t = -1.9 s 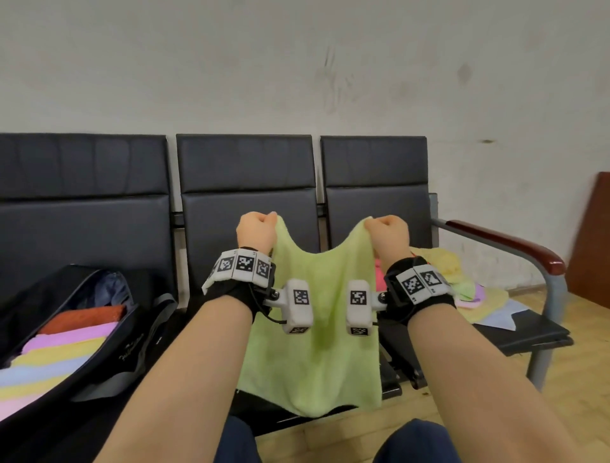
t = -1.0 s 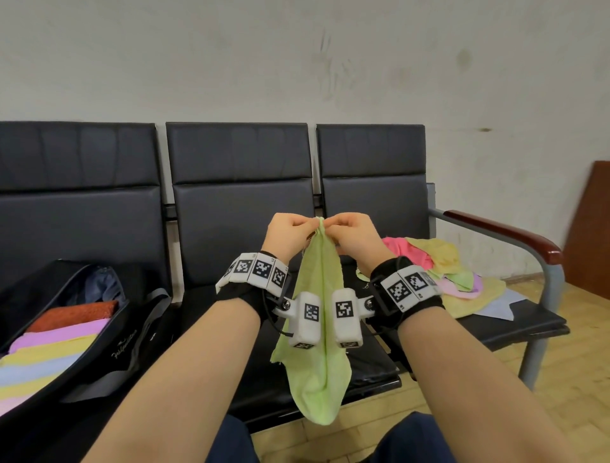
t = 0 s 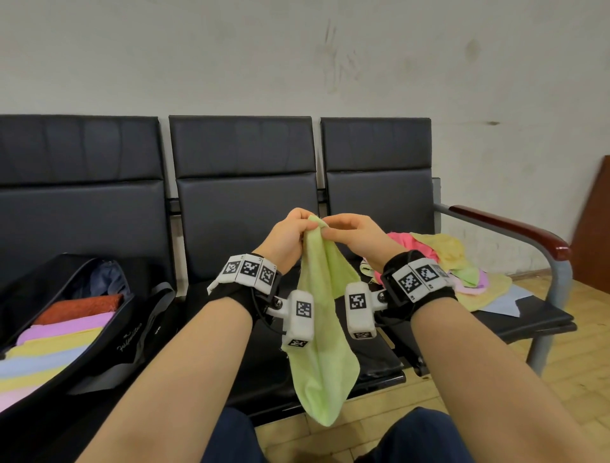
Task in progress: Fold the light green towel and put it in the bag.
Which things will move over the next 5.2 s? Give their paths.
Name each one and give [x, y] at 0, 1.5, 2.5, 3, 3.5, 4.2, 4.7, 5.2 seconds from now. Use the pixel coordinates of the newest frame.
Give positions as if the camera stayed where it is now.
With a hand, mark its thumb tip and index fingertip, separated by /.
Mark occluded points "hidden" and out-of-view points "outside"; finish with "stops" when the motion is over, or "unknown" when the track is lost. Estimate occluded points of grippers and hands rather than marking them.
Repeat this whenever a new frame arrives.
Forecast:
light green towel: [323, 325] [310, 323] [282, 312] [282, 317] [284, 317] [283, 318] [283, 316] [287, 326]
left hand: [313, 227]/[316, 225] [258, 174]/[263, 174] [256, 351]/[259, 348] [258, 354]/[260, 351] [259, 353]/[258, 355] [263, 353]/[265, 357] [264, 359]/[265, 357] [270, 351]/[270, 349]
right hand: [322, 232]/[319, 223] [348, 189]/[358, 183] [321, 349]/[320, 340] [312, 343]/[318, 342] [318, 338]/[321, 337] [316, 351]/[311, 348] [320, 341]/[310, 343] [323, 340]/[317, 336]

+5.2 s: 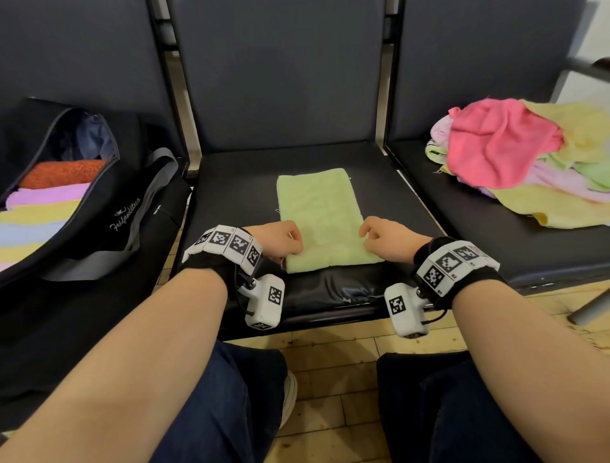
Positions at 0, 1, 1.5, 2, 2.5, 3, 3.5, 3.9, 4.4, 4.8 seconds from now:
light green towel: [323, 221] [327, 226] [331, 229] [331, 232] [335, 239] [333, 238] [334, 246] [333, 246] [332, 243] [332, 239]
left hand: [300, 249]/[300, 247] [302, 243]/[304, 241] [300, 242]/[311, 245] [306, 242]/[307, 231] [305, 239]/[311, 234] [304, 251]/[305, 231] [306, 232]/[312, 233] [308, 250]/[303, 231] [310, 254]/[304, 232] [298, 253]/[295, 218]
right hand: [370, 242]/[361, 236] [371, 232]/[360, 230] [372, 236]/[357, 242] [367, 235]/[359, 230] [368, 234]/[359, 238] [364, 249]/[355, 241] [360, 231]/[357, 227] [362, 247]/[360, 230] [357, 238]/[356, 220] [362, 248]/[366, 211]

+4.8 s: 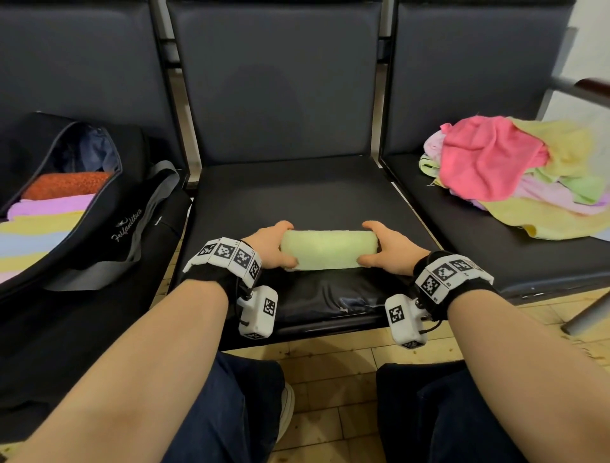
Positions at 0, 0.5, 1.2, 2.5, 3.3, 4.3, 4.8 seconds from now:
light green towel: [329, 249] [336, 217] [312, 189] [88, 173] [93, 179] [101, 168] [99, 166]
left hand: [296, 263]/[293, 229] [301, 213]/[300, 206] [265, 179]/[258, 182] [4, 147]/[14, 168] [24, 159]/[30, 167] [28, 150]/[30, 159] [29, 164]/[34, 155]
right hand: [358, 259]/[362, 223] [371, 223]/[372, 206] [352, 181]/[355, 173] [77, 155]/[92, 156] [88, 167]/[106, 164] [103, 157]/[114, 147] [79, 129]/[86, 136]

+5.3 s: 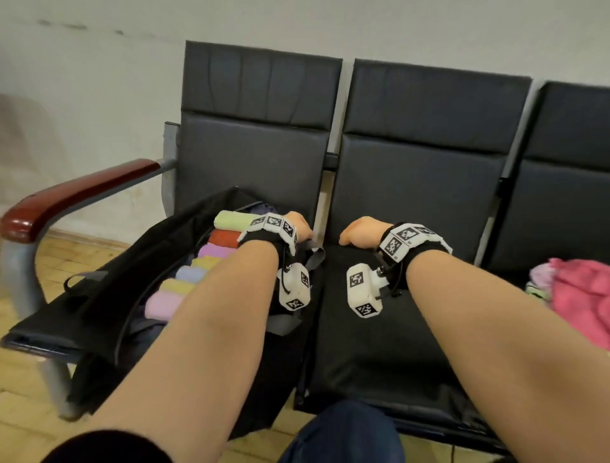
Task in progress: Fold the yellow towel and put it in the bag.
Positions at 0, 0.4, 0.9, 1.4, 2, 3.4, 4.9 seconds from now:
yellow towel: hidden outside outside outside outside outside [516, 365]
bright pink towel: [583, 296] [583, 296] [583, 296] [583, 296] [609, 304] hidden outside
left hand: [310, 235]/[305, 235] [443, 274]/[431, 269] [580, 298]/[559, 292] [597, 316]/[596, 313] [604, 337]/[601, 331] [592, 198]/[560, 194] [505, 322]/[497, 286]
right hand: [341, 240]/[342, 237] [497, 282]/[494, 277] outside outside outside outside [499, 318]/[497, 320]

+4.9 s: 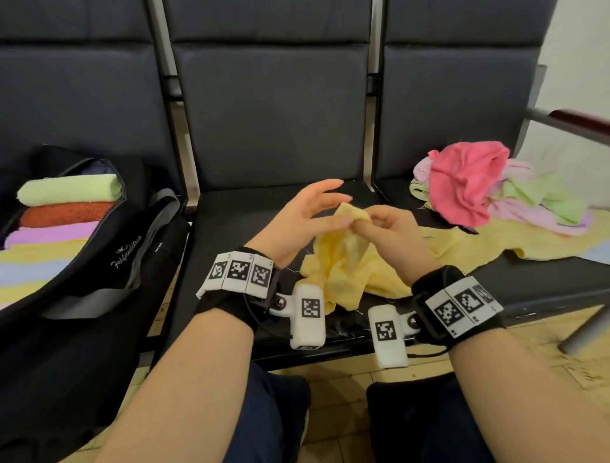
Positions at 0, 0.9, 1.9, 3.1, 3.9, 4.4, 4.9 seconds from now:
yellow towel: [367, 263] [317, 237] [320, 243] [321, 245] [336, 265] stops
left hand: [348, 220]/[341, 182] [239, 174]/[242, 169] [257, 171]/[256, 161] [279, 179]/[280, 168] [319, 206]/[318, 204] [338, 221]/[346, 217] [344, 220]/[348, 219]
right hand: [349, 218]/[345, 221] [394, 199]/[393, 204] [361, 243]/[361, 245] [357, 237]/[356, 242] [350, 218]/[344, 217] [346, 217]/[345, 215] [344, 220]/[347, 218]

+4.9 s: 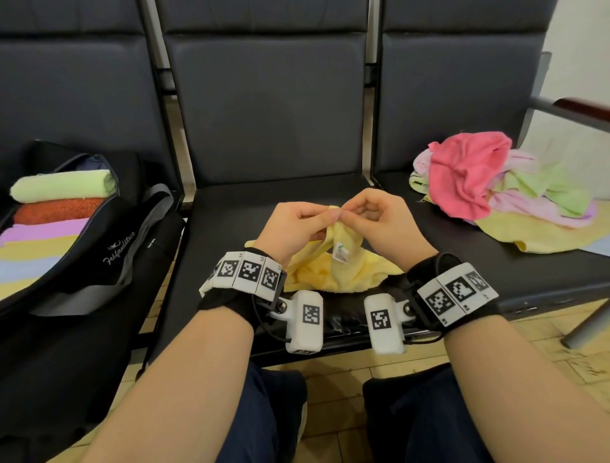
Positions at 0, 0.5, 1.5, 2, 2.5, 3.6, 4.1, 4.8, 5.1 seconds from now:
yellow towel: [334, 261] [316, 261] [313, 230] [312, 234] [312, 234] [378, 156] [406, 138] [403, 265] [404, 237]
left hand: [337, 213]/[342, 212] [306, 208]/[318, 211] [213, 167]/[222, 164] [214, 172]/[224, 169] [215, 176]/[225, 174] outside outside outside outside/[442, 2]
right hand: [338, 213]/[341, 211] [317, 236]/[305, 226] [414, 212]/[419, 214] [425, 213]/[411, 206] [413, 208]/[411, 203] outside outside outside/[460, 20] outside/[444, 20]

